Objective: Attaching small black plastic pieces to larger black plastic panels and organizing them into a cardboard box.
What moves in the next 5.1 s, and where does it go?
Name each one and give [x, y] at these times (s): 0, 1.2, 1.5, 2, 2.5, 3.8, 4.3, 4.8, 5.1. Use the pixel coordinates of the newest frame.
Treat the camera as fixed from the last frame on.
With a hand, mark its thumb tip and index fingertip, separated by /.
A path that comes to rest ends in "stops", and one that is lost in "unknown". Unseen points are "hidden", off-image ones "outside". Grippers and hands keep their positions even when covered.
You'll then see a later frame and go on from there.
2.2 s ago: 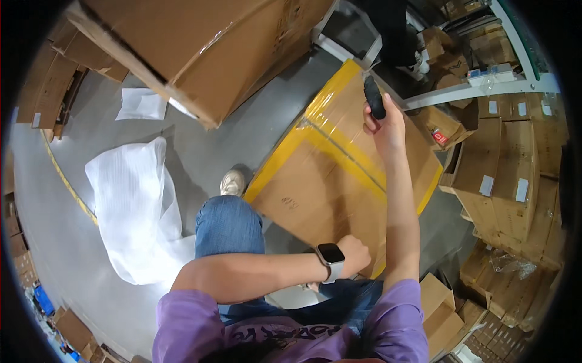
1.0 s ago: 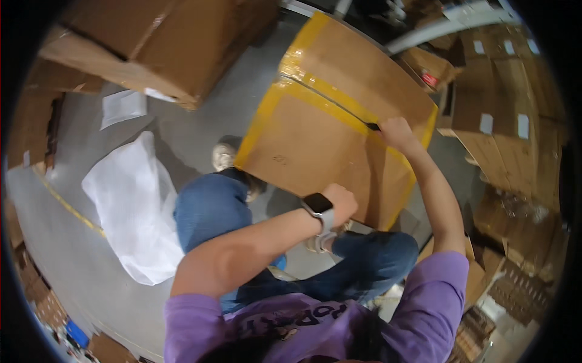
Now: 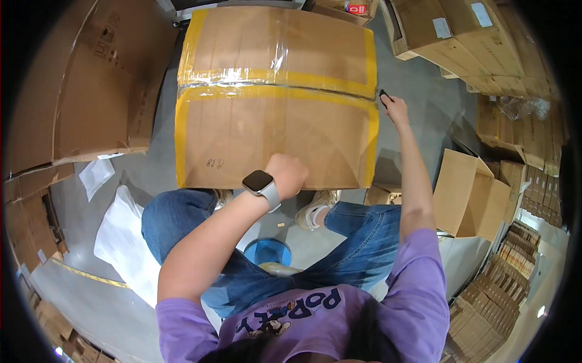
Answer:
black utility knife: [386, 96] [273, 82] [283, 56] [286, 234] [281, 254] [302, 160] [304, 157] [312, 149] [323, 153]
cardboard box with yellow tape: [277, 98] [265, 91] [263, 95] [254, 149] [281, 136] [276, 104] [271, 107] [275, 101] [277, 96]
left hand: [297, 178]/[291, 179] [284, 148]/[287, 150] [261, 151]/[262, 152] [277, 271]/[260, 269] [250, 216]/[243, 214] [233, 58]/[235, 71] [228, 49]/[234, 61] [285, 119]/[281, 116] [274, 151]/[271, 147]
right hand: [382, 94]/[383, 103] [269, 87]/[281, 83] [276, 67]/[289, 66] [275, 243]/[289, 234] [272, 261]/[274, 255] [293, 164]/[295, 165] [296, 161]/[299, 161] [305, 149]/[306, 152] [314, 154]/[324, 151]

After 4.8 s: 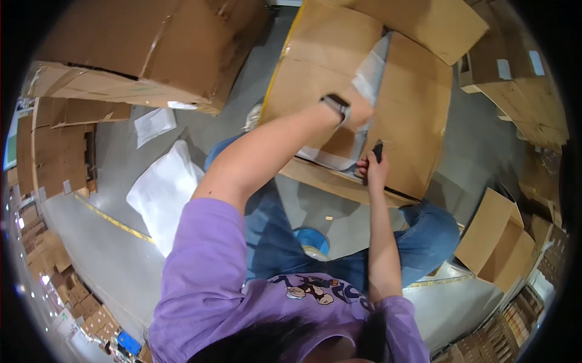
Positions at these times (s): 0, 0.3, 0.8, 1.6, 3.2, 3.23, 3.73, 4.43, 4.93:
black utility knife: [377, 152] [387, 158] [389, 161] [427, 168] [405, 134] [395, 124] [332, 101] [360, 122] [412, 134]
cardboard box with yellow tape: [359, 100] [360, 96] [367, 100] [368, 114] [389, 139] stops
white foam wrapping sheet: [366, 86] [366, 86] [340, 106] [301, 98] [133, 84] [102, 94] [119, 106] [223, 140] [307, 122]
black plastic panel with vent: hidden hidden hidden [408, 118] [402, 132] [391, 128] [426, 171] stops
left hand: [365, 118]/[361, 114] [345, 144]/[342, 141] [258, 79]/[251, 81] [239, 100]/[225, 97] unknown
right hand: [372, 151]/[371, 154] [379, 157]/[387, 157] [387, 163]/[396, 159] [419, 173]/[421, 170] [392, 131]/[406, 120] [387, 128]/[402, 116] [310, 119]/[352, 68] [353, 125]/[365, 116] [397, 137]/[396, 130]

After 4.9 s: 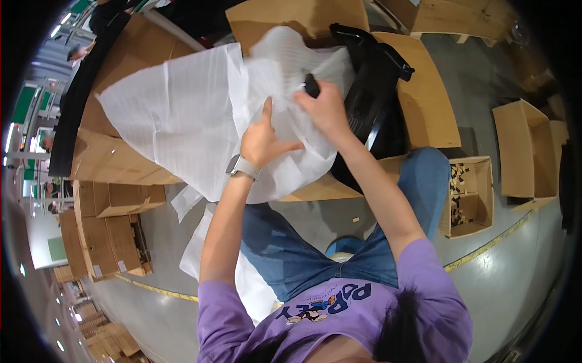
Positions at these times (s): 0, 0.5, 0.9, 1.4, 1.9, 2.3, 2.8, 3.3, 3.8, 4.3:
black utility knife: [312, 87] [199, 166] [408, 142] hidden hidden hidden hidden hidden hidden hidden
cardboard box with yellow tape: [341, 100] [341, 100] [341, 100] [341, 100] [341, 100] [326, 109] [327, 108] [314, 110] [318, 105] [318, 105]
white foam wrapping sheet: [236, 118] [177, 135] [234, 255] [249, 269] [238, 260] stops
black plastic panel with vent: [371, 95] [371, 95] [371, 95] [371, 95] [368, 116] [347, 103] [378, 96] [375, 123] [344, 138] [341, 146]
left hand: [297, 144]/[275, 119] [150, 197]/[140, 191] [253, 259]/[248, 257] [222, 241]/[226, 244] [291, 132]/[289, 134] [313, 161]/[314, 157] [271, 135]/[269, 139] [202, 157]/[200, 157] [238, 132]/[262, 153] [281, 235]/[276, 220]
right hand: [299, 95]/[303, 93] [182, 184]/[180, 167] [390, 143]/[391, 140] [470, 197]/[481, 201] [390, 126]/[383, 121] [383, 121]/[380, 118] [407, 110]/[409, 105] [386, 120]/[387, 116] [371, 156]/[370, 153] [411, 172]/[440, 152]

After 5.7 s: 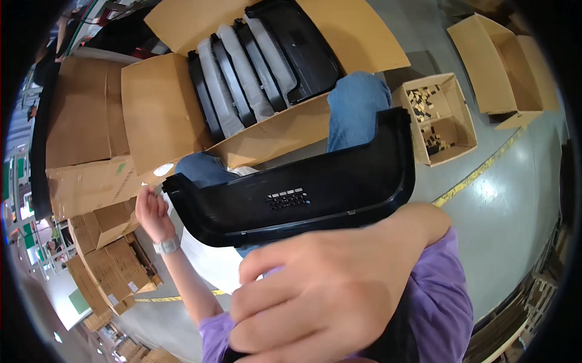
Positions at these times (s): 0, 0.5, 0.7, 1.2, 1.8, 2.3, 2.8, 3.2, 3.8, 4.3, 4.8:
small black adhesive pad: hidden hidden hidden hidden hidden hidden hidden [405, 152] [445, 133] [288, 170] [295, 164]
left hand: [142, 192]/[150, 190] [252, 121]/[255, 125] [277, 129]/[273, 130] [268, 135]/[263, 138] [259, 133]/[258, 139] [254, 135]/[253, 142] [252, 131]/[253, 139] [250, 128]/[250, 136] [338, 160]/[337, 157] [273, 174]/[275, 174] [254, 168]/[262, 181]
right hand: [295, 360]/[263, 360] [454, 118]/[451, 112] [418, 137]/[432, 125] [374, 163]/[379, 162] [387, 156]/[389, 151] [389, 156]/[393, 154] [389, 156]/[391, 152] [404, 153]/[407, 152] [444, 139]/[445, 126] [293, 179]/[289, 150] [295, 171]/[287, 152]

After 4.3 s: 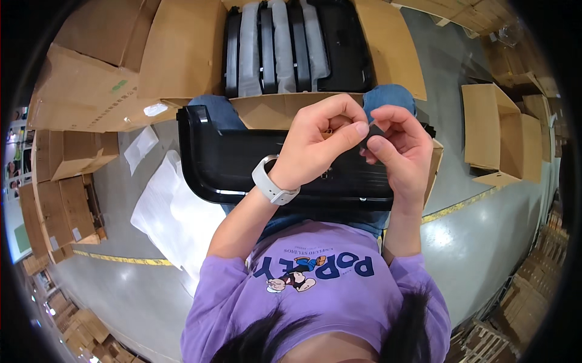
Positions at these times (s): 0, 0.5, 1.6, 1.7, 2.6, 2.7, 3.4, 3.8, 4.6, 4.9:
small black adhesive pad: [374, 130] [369, 125] [339, 121] [337, 121] [332, 120] [332, 120] [326, 121] [331, 135] [326, 170] [326, 171]
tan backing paper strip: hidden hidden hidden hidden hidden hidden hidden [321, 138] [261, 143] [261, 143]
left hand: [367, 127]/[362, 128] [339, 117]/[339, 132] [340, 136]/[338, 129] [339, 136]/[336, 130] [330, 128]/[331, 122] [330, 128]/[331, 122] [328, 126]/[328, 124] [305, 135]/[305, 136] [247, 133]/[251, 143] [248, 131]/[252, 145]
right hand: [370, 140]/[373, 116] [376, 134]/[371, 117] [354, 124]/[356, 112] [353, 123]/[352, 111] [351, 119]/[346, 108] [350, 119]/[345, 108] [341, 121]/[340, 109] [351, 134]/[348, 127] [338, 181]/[341, 179] [336, 182]/[339, 181]

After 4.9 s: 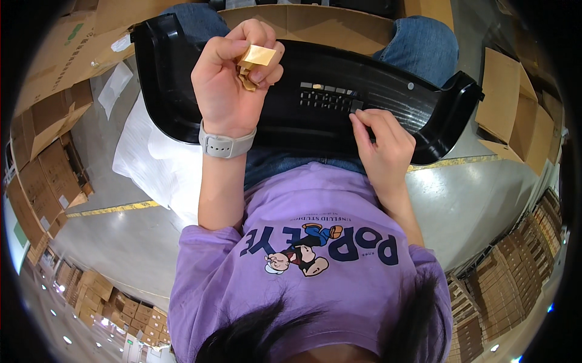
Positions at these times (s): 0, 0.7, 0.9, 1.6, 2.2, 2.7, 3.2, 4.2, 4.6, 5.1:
black plastic panel with vent: [311, 100] [311, 100] [311, 100] [305, 88] hidden hidden hidden hidden hidden hidden
small black adhesive pad: [356, 105] [354, 115] [352, 110] [352, 110] [472, 41] hidden hidden hidden hidden hidden
tan backing paper strip: [259, 55] [278, 65] [289, 65] hidden hidden hidden hidden hidden hidden hidden
left hand: [238, 38]/[245, 58] [254, 46]/[263, 60] [265, 46]/[267, 54] [318, 98]/[310, 158] [182, 105]/[124, 110] unknown
right hand: [357, 117]/[363, 118] [360, 114]/[361, 109] [375, 95]/[377, 89] [435, 188]/[444, 185] [520, 251]/[539, 250] [384, 41]/[384, 33] [361, 56]/[367, 54] [434, 102]/[430, 103] [395, 86]/[405, 84] [405, 94]/[405, 95]

